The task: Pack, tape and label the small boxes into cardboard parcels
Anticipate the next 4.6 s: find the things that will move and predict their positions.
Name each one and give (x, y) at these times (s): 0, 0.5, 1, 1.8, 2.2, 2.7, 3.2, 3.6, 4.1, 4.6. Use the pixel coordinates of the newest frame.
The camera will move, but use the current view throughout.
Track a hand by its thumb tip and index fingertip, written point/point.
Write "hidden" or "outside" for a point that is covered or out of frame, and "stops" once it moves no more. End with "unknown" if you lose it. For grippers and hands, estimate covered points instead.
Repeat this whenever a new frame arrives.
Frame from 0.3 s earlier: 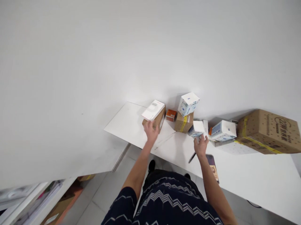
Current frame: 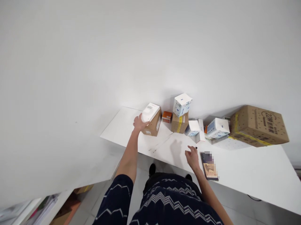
flat white box: (150, 112) (168, 139) (178, 149) (173, 142) (174, 144) (177, 150) (172, 151) (174, 145) (178, 145) (179, 148)
black pen: (196, 148) (196, 148) (196, 148) (196, 148) (196, 148) (196, 148) (196, 148) (193, 153) (190, 153) (204, 146)
left hand: (149, 122)/(141, 114) (160, 155)/(156, 136) (169, 149)/(166, 144) (169, 148)/(170, 140) (170, 150)/(169, 142) (176, 155)/(176, 147) (161, 157)/(160, 148) (171, 148)/(169, 142) (175, 148)/(174, 141) (176, 151)/(178, 143)
right hand: (186, 150)/(187, 146) (190, 144)/(181, 144) (191, 150)/(189, 144) (184, 151)/(186, 145) (182, 150)/(183, 143) (181, 154)/(178, 145) (183, 154)/(184, 145) (190, 154)/(192, 149) (188, 154)/(191, 157) (197, 143)/(198, 145)

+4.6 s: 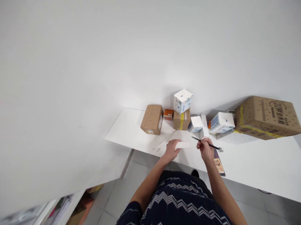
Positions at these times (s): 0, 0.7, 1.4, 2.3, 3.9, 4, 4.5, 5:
smartphone: (218, 162) (218, 162) (218, 162) (215, 161) (188, 161) (187, 161) (187, 160) (213, 156)
black pen: (206, 144) (191, 142) (190, 140) (196, 147) stops
right hand: (200, 140)/(201, 142) (184, 142)/(183, 142) (184, 140)/(184, 141) (203, 153)/(210, 151) (193, 154)/(179, 152) (192, 153)/(178, 152) (192, 153)/(179, 151) (210, 152)/(214, 148)

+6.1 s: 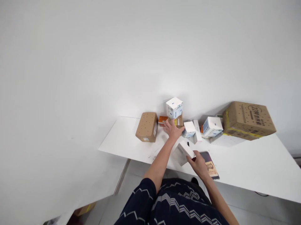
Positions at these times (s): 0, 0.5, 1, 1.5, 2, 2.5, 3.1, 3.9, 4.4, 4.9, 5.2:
flat white box: (185, 152) (189, 142) (181, 127) (180, 126) stops
black pen: (188, 144) (188, 144) (188, 144) (188, 144) (188, 144) (188, 144) (188, 144) (188, 144) (188, 149) (188, 151) (195, 150)
tall white box with blue pattern: (174, 108) (167, 114) (166, 121) (165, 120) (183, 132) (180, 151) (176, 156) (172, 158) (170, 158) (172, 157) (174, 157)
small cardboard box with yellow tape: (176, 122) (170, 129) (167, 134) (165, 135) (167, 127) (167, 130) stops
left hand: (184, 128)/(174, 119) (175, 135)/(168, 126) (173, 143)/(166, 134) (174, 142)/(167, 134) (170, 140)/(166, 131) (179, 162)/(171, 147) (177, 164)/(174, 149) (168, 167)/(163, 154) (170, 167)/(162, 150) (170, 165)/(167, 153) (172, 162)/(170, 149)
right hand: (188, 156)/(190, 154) (192, 147)/(194, 143) (182, 129)/(186, 127) (163, 125)/(169, 113) (189, 132)/(193, 126) (188, 151)/(180, 153) (189, 154)/(186, 156) (184, 154)/(181, 157) (188, 156)/(189, 154) (188, 159)/(188, 158) (192, 155)/(194, 156)

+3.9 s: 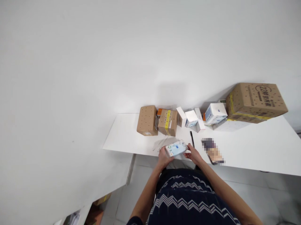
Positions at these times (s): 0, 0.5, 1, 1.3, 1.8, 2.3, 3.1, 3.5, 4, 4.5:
black pen: (192, 139) (193, 139) (194, 142) (201, 141) (198, 143) (200, 143) (186, 148) (184, 147) (196, 141) (191, 144)
left hand: (173, 158)/(167, 146) (176, 157)/(166, 141) (175, 155)/(171, 144) (177, 153)/(174, 141) (172, 159)/(163, 143) (178, 152)/(174, 138) (180, 152)/(170, 139) stops
right hand: (189, 144)/(185, 147) (193, 145)/(193, 142) (193, 148)/(192, 147) (196, 144)/(198, 144) (191, 142)/(194, 143) (194, 141)/(194, 142) (179, 146)/(178, 146) (178, 146)/(176, 146) (187, 140)/(186, 145) (198, 147)/(202, 145)

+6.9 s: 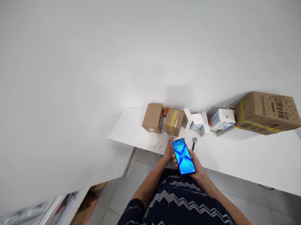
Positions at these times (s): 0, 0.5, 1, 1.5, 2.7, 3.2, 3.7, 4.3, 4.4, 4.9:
smartphone: (183, 157) (208, 151) (212, 156) stops
tall white box with blue pattern: hidden (179, 145) (178, 145) (177, 146) (172, 122) stops
small cardboard box with yellow tape: (174, 122) (174, 122) (174, 122) (172, 121) (180, 142) (179, 143) (183, 144) (183, 142) (183, 142) (176, 141)
left hand: (181, 148)/(174, 138) (182, 152)/(174, 138) (176, 145)/(172, 136) (177, 128)/(168, 118) (176, 159)/(176, 141) (173, 144)/(168, 137) (171, 141)/(169, 136) (172, 144)/(172, 138) (171, 146)/(167, 138) (160, 140)/(163, 142)
right hand: (187, 150)/(177, 150) (204, 151)/(208, 147) (195, 151)/(197, 141) (182, 152)/(178, 139) (191, 140)/(190, 140) (192, 139)/(189, 143) (193, 143)/(190, 144) (196, 145)/(193, 146) (201, 144)/(197, 146) (191, 146)/(190, 147)

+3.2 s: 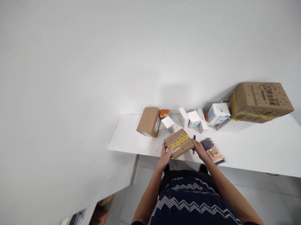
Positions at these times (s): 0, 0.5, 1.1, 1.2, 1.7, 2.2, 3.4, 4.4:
left hand: (172, 146)/(167, 140) (170, 143)/(168, 138) (172, 146)/(171, 140) (171, 148)/(167, 141) (159, 144)/(163, 145) (156, 143)/(160, 140) (162, 143)/(168, 145) (174, 149)/(172, 153)
right hand: (192, 138)/(189, 142) (193, 142)/(190, 143) (196, 143)/(194, 144) (201, 141)/(197, 143) (191, 145)/(191, 146) (190, 142)/(185, 145) (195, 140)/(189, 140) (193, 147)/(195, 150)

